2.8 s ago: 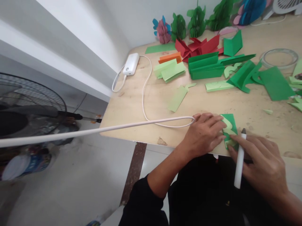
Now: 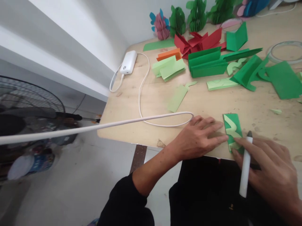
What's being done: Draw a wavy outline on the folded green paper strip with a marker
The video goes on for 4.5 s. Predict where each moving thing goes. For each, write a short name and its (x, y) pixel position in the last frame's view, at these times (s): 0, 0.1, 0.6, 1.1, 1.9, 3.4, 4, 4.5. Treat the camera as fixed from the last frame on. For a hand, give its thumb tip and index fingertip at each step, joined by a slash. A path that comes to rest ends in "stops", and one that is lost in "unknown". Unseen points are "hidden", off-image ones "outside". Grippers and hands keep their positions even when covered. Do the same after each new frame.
white marker with black tip: (246, 166) (246, 166) (246, 165) (246, 165) (246, 166) (246, 166) (276, 128) (267, 118)
left hand: (217, 142)/(226, 138) (218, 142)/(226, 138) (218, 142)/(227, 138) (218, 142)/(227, 138) (226, 142)/(229, 132) (233, 145)/(223, 134) (231, 145)/(223, 135) (232, 145)/(227, 132)
right hand: (235, 151)/(235, 139) (235, 151)/(235, 140) (235, 150)/(235, 138) (235, 150)/(233, 138) (235, 151)/(237, 137) (236, 151)/(236, 136) (254, 124)/(244, 120) (235, 116)/(234, 117)

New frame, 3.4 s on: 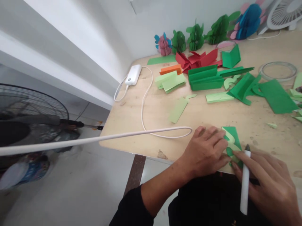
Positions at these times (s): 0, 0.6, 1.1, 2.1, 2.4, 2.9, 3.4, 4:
white marker with black tip: (245, 180) (271, 142) (262, 132) (258, 134) (258, 135) (258, 138) (262, 143) (264, 147)
left hand: (232, 157)/(223, 146) (231, 157)/(223, 147) (231, 157)/(226, 144) (230, 157)/(225, 145) (230, 157)/(224, 145) (230, 157)/(224, 145) (230, 157)/(224, 144) (230, 157)/(229, 145)
right hand: (235, 164)/(235, 149) (250, 137)/(241, 133) (233, 129)/(232, 129) (230, 130)/(229, 129) (232, 130)/(229, 130) (234, 132)/(231, 133) (236, 138)/(233, 135) (240, 140)/(237, 137)

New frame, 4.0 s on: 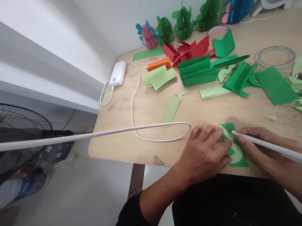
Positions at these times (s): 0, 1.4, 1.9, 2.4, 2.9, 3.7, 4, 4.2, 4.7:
white marker with black tip: (269, 146) (282, 161) (282, 163) (284, 159) (287, 163) (290, 169) (295, 171) (295, 192) (284, 204)
right hand: (241, 140)/(237, 135) (251, 151)/(247, 146) (251, 154)/(248, 148) (246, 150)/(245, 146) (249, 154)/(248, 149) (254, 159)/(252, 153) (263, 161)/(256, 151) (259, 170)/(249, 157) (249, 170)/(243, 157)

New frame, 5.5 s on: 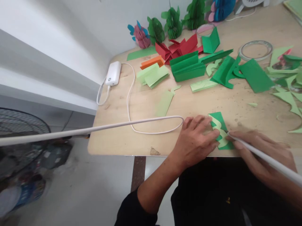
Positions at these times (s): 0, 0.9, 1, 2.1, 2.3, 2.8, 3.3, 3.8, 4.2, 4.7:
white marker with black tip: (267, 159) (267, 140) (266, 141) (266, 146) (266, 148) (267, 153) (269, 157) (269, 160) (272, 167) (275, 172)
right hand: (238, 145)/(231, 137) (237, 133)/(237, 134) (237, 134)/(235, 133) (237, 139)/(235, 136) (241, 142)/(237, 138) (243, 145)/(238, 139) (243, 147)/(240, 143) (242, 149)/(240, 145) (242, 151)/(240, 148) (246, 153)/(240, 141)

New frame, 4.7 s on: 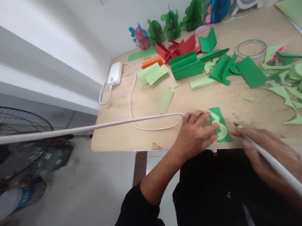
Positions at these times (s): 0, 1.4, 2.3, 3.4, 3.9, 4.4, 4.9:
white marker with black tip: (269, 158) (257, 151) (260, 152) (265, 146) (266, 144) (265, 145) (262, 153)
right hand: (243, 143)/(237, 132) (235, 145)/(232, 145) (235, 144)/(232, 146) (243, 139)/(240, 139) (243, 136)/(241, 135) (245, 139)/(243, 138) (239, 144)/(236, 144)

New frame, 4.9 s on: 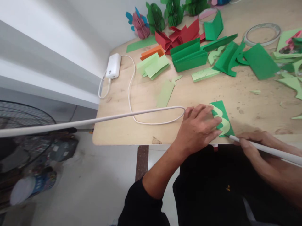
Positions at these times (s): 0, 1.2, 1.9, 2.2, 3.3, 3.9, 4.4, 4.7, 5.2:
white marker with black tip: (267, 149) (263, 156) (264, 157) (265, 155) (263, 158) (257, 156) (255, 153) stops
left hand: (220, 132)/(219, 122) (221, 130)/(219, 122) (221, 130)/(219, 121) (220, 130)/(220, 121) (221, 130)/(215, 117) (221, 132)/(215, 119) (219, 137)/(216, 123) (213, 136)/(215, 122) (211, 137)/(214, 122)
right hand: (243, 140)/(239, 140) (235, 145)/(229, 141) (236, 145)/(230, 141) (238, 142)/(232, 140) (236, 139)/(230, 128) (236, 139)/(231, 128) (236, 139)/(231, 126) stops

